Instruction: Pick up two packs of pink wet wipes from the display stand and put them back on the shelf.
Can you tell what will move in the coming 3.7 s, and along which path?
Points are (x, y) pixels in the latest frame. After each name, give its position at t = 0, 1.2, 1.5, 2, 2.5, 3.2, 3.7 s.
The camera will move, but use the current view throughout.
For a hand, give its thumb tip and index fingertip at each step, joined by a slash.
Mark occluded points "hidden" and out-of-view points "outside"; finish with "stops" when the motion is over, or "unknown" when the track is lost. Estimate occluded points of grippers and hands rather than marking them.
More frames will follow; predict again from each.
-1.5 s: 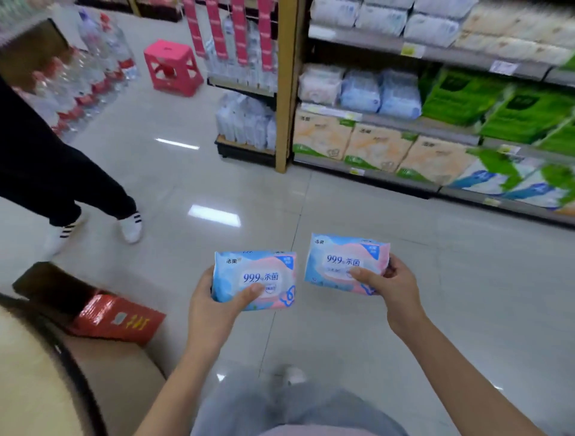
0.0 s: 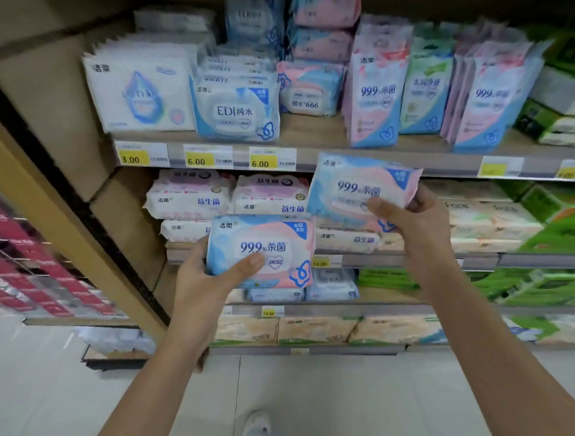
pink and blue wet wipes pack: (364, 191) (307, 93) (308, 92) (325, 62) stops
pink and blue wet wipes pack: (261, 252) (271, 166) (280, 164) (306, 144) (319, 109) stops
left hand: (270, 262)/(244, 236) (266, 172)/(254, 154) (279, 169)/(264, 150) (311, 149)/(287, 129) (320, 107)/(295, 85) (313, 113)/(289, 79) (309, 113)/(291, 84)
right hand: (369, 206)/(377, 185) (316, 117)/(333, 78) (320, 105)/(336, 76) (357, 105)/(364, 97) (342, 102)/(356, 81) (333, 113)/(351, 83) (334, 116)/(347, 89)

